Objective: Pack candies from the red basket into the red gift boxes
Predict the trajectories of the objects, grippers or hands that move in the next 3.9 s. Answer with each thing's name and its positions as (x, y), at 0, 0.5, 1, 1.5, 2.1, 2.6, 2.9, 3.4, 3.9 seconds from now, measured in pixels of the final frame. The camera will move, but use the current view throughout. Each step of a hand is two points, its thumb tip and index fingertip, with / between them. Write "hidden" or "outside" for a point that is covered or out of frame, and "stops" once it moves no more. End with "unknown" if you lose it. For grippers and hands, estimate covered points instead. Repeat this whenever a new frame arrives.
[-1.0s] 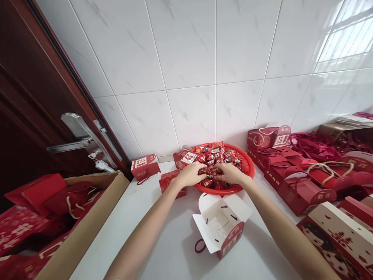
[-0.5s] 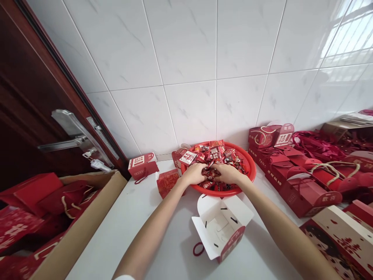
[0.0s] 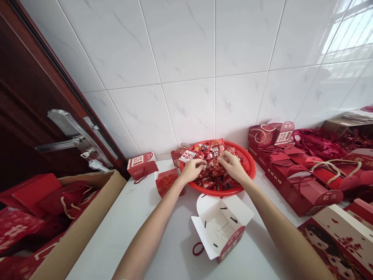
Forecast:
red candy packet with round white emblem: hidden (226, 161) (222, 161) (222, 160) (219, 159) (228, 156) stops
left hand: (202, 166)/(208, 164) (211, 170)/(211, 161) (199, 161)/(202, 155) (202, 158)/(205, 154) (214, 159)/(216, 155) (201, 163)/(204, 162) (205, 170)/(206, 158) (205, 167)/(208, 159) (200, 157)/(204, 152)
right hand: (218, 158)/(221, 162) (229, 148)/(229, 154) (226, 153)/(226, 152) (223, 159)/(225, 154) (220, 158)/(222, 154) (227, 155)/(231, 153) stops

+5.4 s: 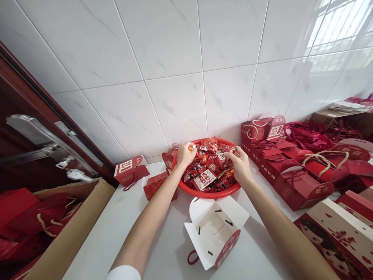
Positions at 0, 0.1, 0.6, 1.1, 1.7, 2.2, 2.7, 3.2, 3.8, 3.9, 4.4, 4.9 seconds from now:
red candy packet with yellow print: hidden hidden hidden hidden (193, 156) (196, 163) (194, 158) (190, 160) (209, 181) (208, 178) (203, 187) (210, 196)
red candy packet with round white emblem: (225, 154) (225, 154) (225, 153) (225, 153) (224, 153) (223, 153) (218, 168) (210, 214) (213, 248) stops
left hand: (195, 149)/(195, 147) (195, 150)/(192, 144) (195, 156)/(193, 144) (196, 155)/(195, 152) (193, 155)/(194, 149) (195, 158)/(195, 149) (189, 166)/(196, 167) (186, 171)/(187, 167) (207, 191)/(210, 162) (206, 189)/(207, 160) (201, 172)/(200, 176) (193, 167)/(191, 163)
right hand: (224, 152)/(228, 150) (224, 152)/(228, 150) (224, 151)/(229, 150) (224, 152)/(229, 150) (224, 152)/(228, 150) (221, 152)/(222, 147) (217, 173)/(213, 159) (209, 223)/(205, 210) (212, 181)/(209, 164) (211, 188)/(207, 162) (208, 196)/(218, 186) (219, 197)/(223, 192)

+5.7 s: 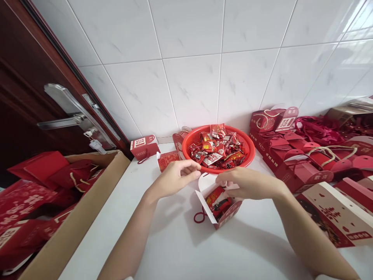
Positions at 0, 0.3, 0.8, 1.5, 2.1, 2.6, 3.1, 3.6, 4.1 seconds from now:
red gift box with white lining and cord handles: (220, 204) (221, 203) (212, 214) (215, 215) (214, 216) (215, 216) (220, 206) (220, 205) (224, 209)
left hand: (202, 171)/(202, 172) (204, 199)/(205, 185) (197, 225)/(212, 189) (207, 205)/(215, 175) (218, 198)/(206, 209) (211, 207)/(210, 202) (220, 211)/(222, 185) (209, 190)/(217, 167) (216, 227)/(232, 179)
right hand: (226, 191)/(221, 191) (240, 196)/(239, 183) (228, 221)/(221, 195) (222, 225)/(217, 212) (219, 209)/(223, 197) (236, 192)/(241, 200) (219, 205)/(216, 197) (222, 187)/(221, 187) (224, 187)/(221, 186)

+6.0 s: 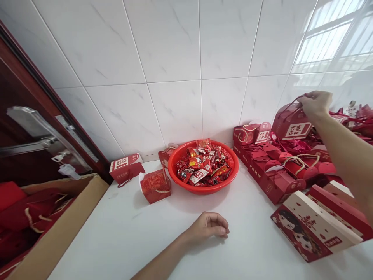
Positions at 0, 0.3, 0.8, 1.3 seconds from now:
red gift box with white lining and cord handles: (291, 124) (277, 131) (260, 137) (254, 141)
right hand: (296, 102)/(294, 101) (280, 112)/(281, 111) (261, 118)/(260, 119) (254, 124)/(252, 123)

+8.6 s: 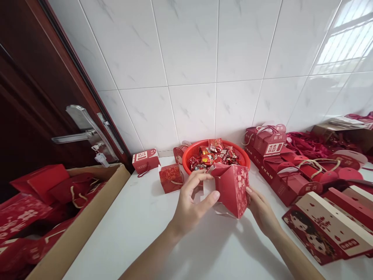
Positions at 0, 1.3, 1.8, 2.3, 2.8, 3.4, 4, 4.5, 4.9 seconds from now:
red floral gift box: (230, 189) (223, 214) (208, 223) (209, 214) (209, 208) (206, 203) (208, 196) (214, 182) (211, 179)
left hand: (218, 191)/(214, 179) (208, 204)/(216, 174) (206, 202)/(214, 191) (206, 193)/(214, 183) (198, 187)/(202, 175) (193, 174)/(196, 169) (184, 165)/(191, 159) (197, 175)/(191, 167) (210, 195)/(207, 180)
right hand: (244, 186)/(233, 182) (228, 214)/(233, 183) (218, 219)/(215, 204) (217, 198)/(216, 194) (225, 182)/(220, 179) (216, 169)/(214, 164) (218, 161)/(220, 161) (225, 155)/(227, 158) (226, 158)/(227, 160)

